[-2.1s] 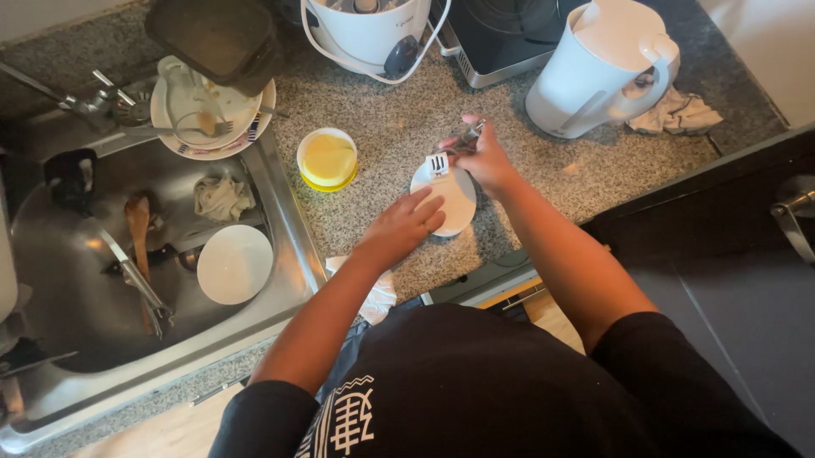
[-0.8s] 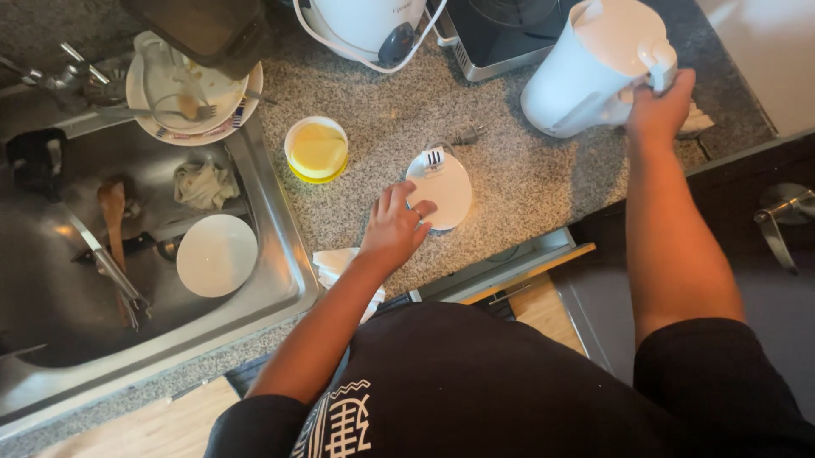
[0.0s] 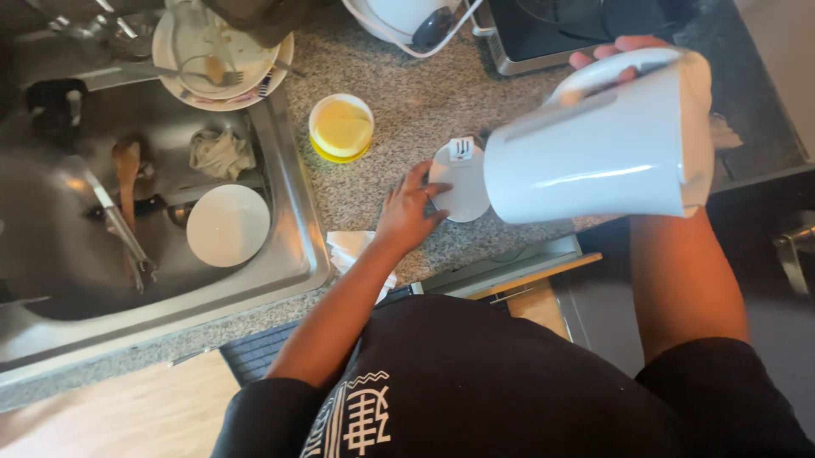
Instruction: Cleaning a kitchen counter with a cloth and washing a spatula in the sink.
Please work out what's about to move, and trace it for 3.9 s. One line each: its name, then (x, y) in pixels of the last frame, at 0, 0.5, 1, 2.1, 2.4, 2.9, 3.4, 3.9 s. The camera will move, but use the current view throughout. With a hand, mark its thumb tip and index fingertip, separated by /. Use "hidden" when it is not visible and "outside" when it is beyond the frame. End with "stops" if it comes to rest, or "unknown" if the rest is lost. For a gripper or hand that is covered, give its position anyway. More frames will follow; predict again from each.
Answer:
white electric kettle: (599, 150) (528, 154) (489, 137) (496, 164) (511, 132) (548, 106) stops
round white kettle base with cord: (460, 182) (443, 188) hidden hidden hidden hidden hidden hidden
white power cord: (427, 51) (427, 51) (427, 51) (427, 51) (427, 51) (427, 51) outside outside
left hand: (441, 217)/(446, 189) (441, 214)/(438, 195) (441, 214)/(429, 172) (459, 220)/(428, 170) (465, 205)/(436, 159) (413, 100)/(402, 39) (388, 1)/outside (412, 0)/outside
right hand: (647, 107)/(627, 49) (517, 91)/(513, 61) (485, 91)/(468, 62) (484, 213)/(513, 164) (480, 211)/(508, 140) (536, 103)/(549, 75) outside outside

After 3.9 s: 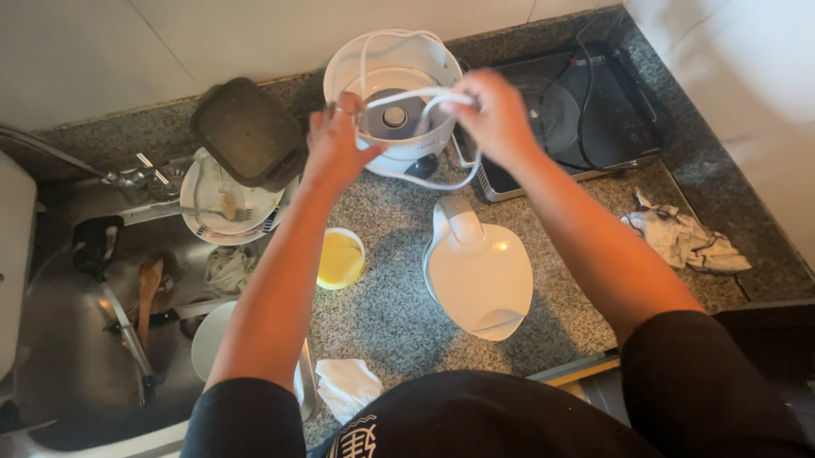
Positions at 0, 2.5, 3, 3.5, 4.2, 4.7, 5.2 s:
white power cord: (427, 102) (383, 137) (349, 65) (201, 228) outside outside outside
left hand: (375, 154)/(362, 108) (298, 41)/outside (208, 103)/(195, 72) (93, 360)/(21, 320) outside outside outside
right hand: (447, 102)/(452, 101) (358, 6)/outside unknown

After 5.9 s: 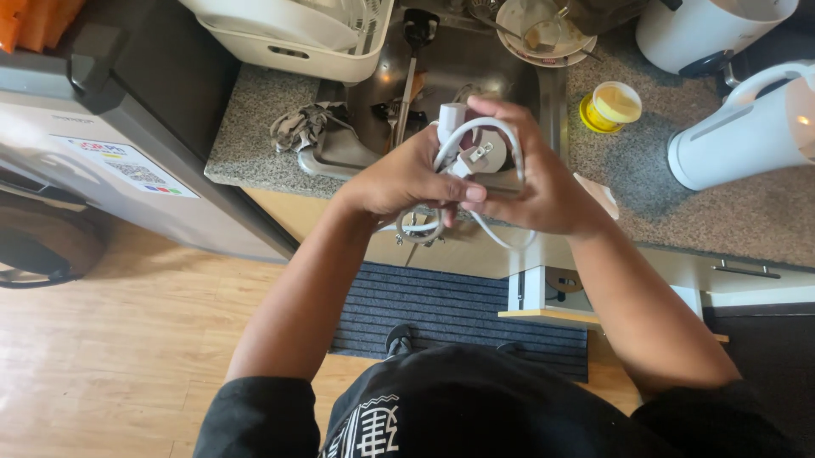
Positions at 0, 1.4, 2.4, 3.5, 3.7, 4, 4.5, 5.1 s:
white power cord: (469, 172) (448, 158) (402, 146) (641, 189) (752, 191) outside outside (764, 10)
left hand: (483, 192)/(481, 153) (403, 224)/(408, 211) (440, 149)/(404, 124) (663, 137)/(656, 135) (809, 160)/(777, 126) outside outside (749, 11)/outside
right hand: (465, 202)/(473, 109) (507, 115)/(512, 112) (409, 208)/(416, 172) (745, 225)/(707, 162) (809, 233)/outside outside outside outside

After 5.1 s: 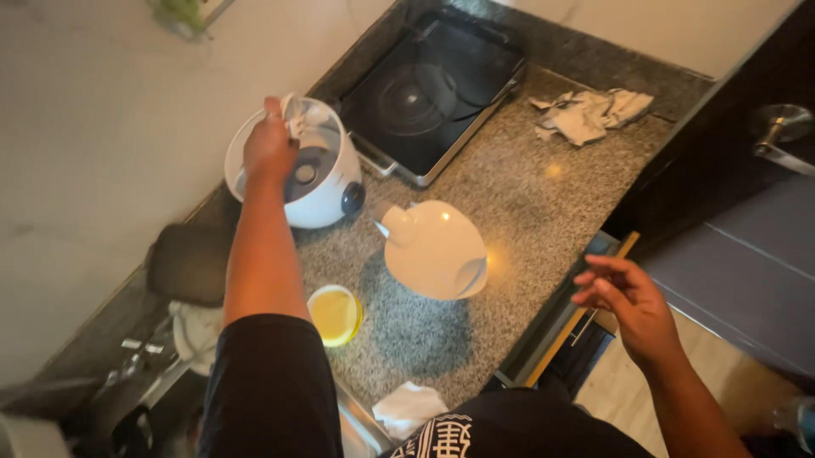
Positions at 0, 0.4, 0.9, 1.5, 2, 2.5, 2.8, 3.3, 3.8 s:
white electric kettle: (433, 249) (433, 249) (433, 249) (433, 249) (436, 221) (406, 198) (407, 195) (409, 205) (409, 205)
white power cord: (299, 125) (315, 138) (319, 141) (320, 155) stops
crumpled cloth with dark stripes: (590, 114) (590, 114) (590, 114) (590, 114) (590, 114) (590, 114) (590, 114) (586, 126) (496, 213)
left hand: (290, 141)/(276, 111) (307, 143)/(310, 121) (319, 164)/(317, 117) (323, 199)/(318, 186) (459, 267)/(396, 232) (437, 243)/(373, 218) (433, 250)/(372, 227) (433, 331)/(392, 312) (435, 356)/(403, 346)
right hand: (600, 286)/(590, 262) (593, 283)/(582, 263) (581, 281)/(568, 265) (493, 309)/(501, 243) (453, 275)/(469, 222) (424, 250)/(444, 203) (452, 246)/(461, 201) (568, 147)/(578, 123) (515, 212)/(508, 222)

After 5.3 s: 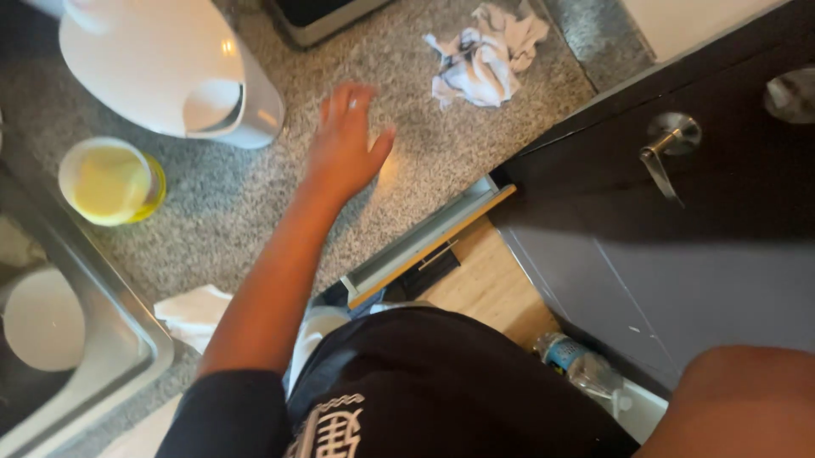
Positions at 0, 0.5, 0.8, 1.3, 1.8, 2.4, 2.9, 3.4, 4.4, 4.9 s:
crumpled cloth with dark stripes: (484, 56) (484, 56) (484, 56) (484, 56) (501, 75) (505, 34) (315, 238) (560, 62) stops
white paper towel: (194, 316) (194, 316) (194, 316) (194, 316) (194, 316) (220, 307) (182, 327) (206, 316) (427, 112) (393, 73)
left hand: (389, 156)/(376, 123) (393, 90)/(370, 45) (379, 82)/(366, 50) (394, 107)/(374, 63) (403, 111)/(374, 62) (226, 303)/(184, 276) (232, 330)/(188, 309) (253, 324)/(178, 296) (151, 397)/(89, 368) (149, 378)/(80, 371)

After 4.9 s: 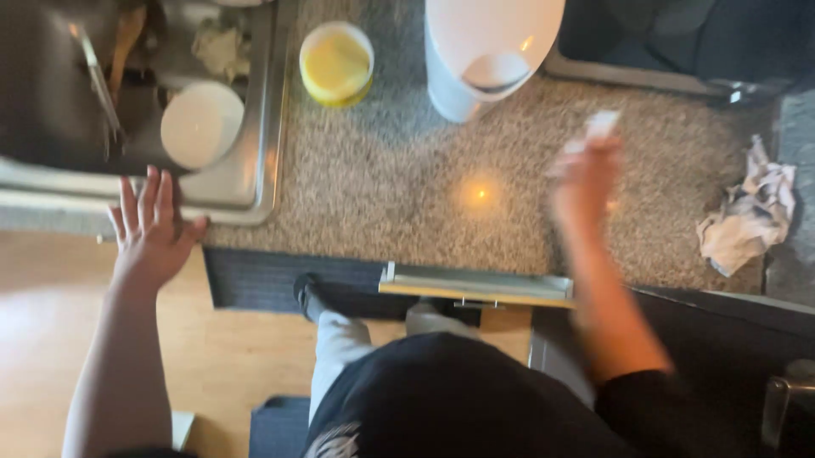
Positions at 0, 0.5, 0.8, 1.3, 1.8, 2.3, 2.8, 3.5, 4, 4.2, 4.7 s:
white electric kettle: (486, 48) (486, 48) (486, 48) (486, 48) (468, 31) (477, 44) (496, 16) (486, 19) (493, 18) (492, 17) (506, 14)
white paper towel: (596, 131) (618, 189) (449, 148) (481, 116) (492, 122) (493, 133) (491, 110) (484, 118) (506, 107) (501, 109) (524, 93)
left hand: (203, 221)/(162, 175) (193, 212)/(144, 168) (207, 207)/(159, 160) (419, 151)/(380, 58) (457, 128)/(417, 49) (464, 142)/(431, 63) (441, 99)/(452, 50) (447, 93)/(431, 54) (444, 118)/(430, 74) (452, 119)/(432, 67) (482, 112)/(440, 43)
right hand: (587, 146)/(587, 139) (592, 209)/(595, 193) (443, 174)/(441, 148) (443, 125)/(497, 82) (458, 138)/(502, 94) (507, 106)/(507, 93) (471, 104)/(508, 89) (476, 93)/(497, 101) (476, 100)/(514, 89) (471, 102)/(510, 92) (468, 110)/(536, 67)

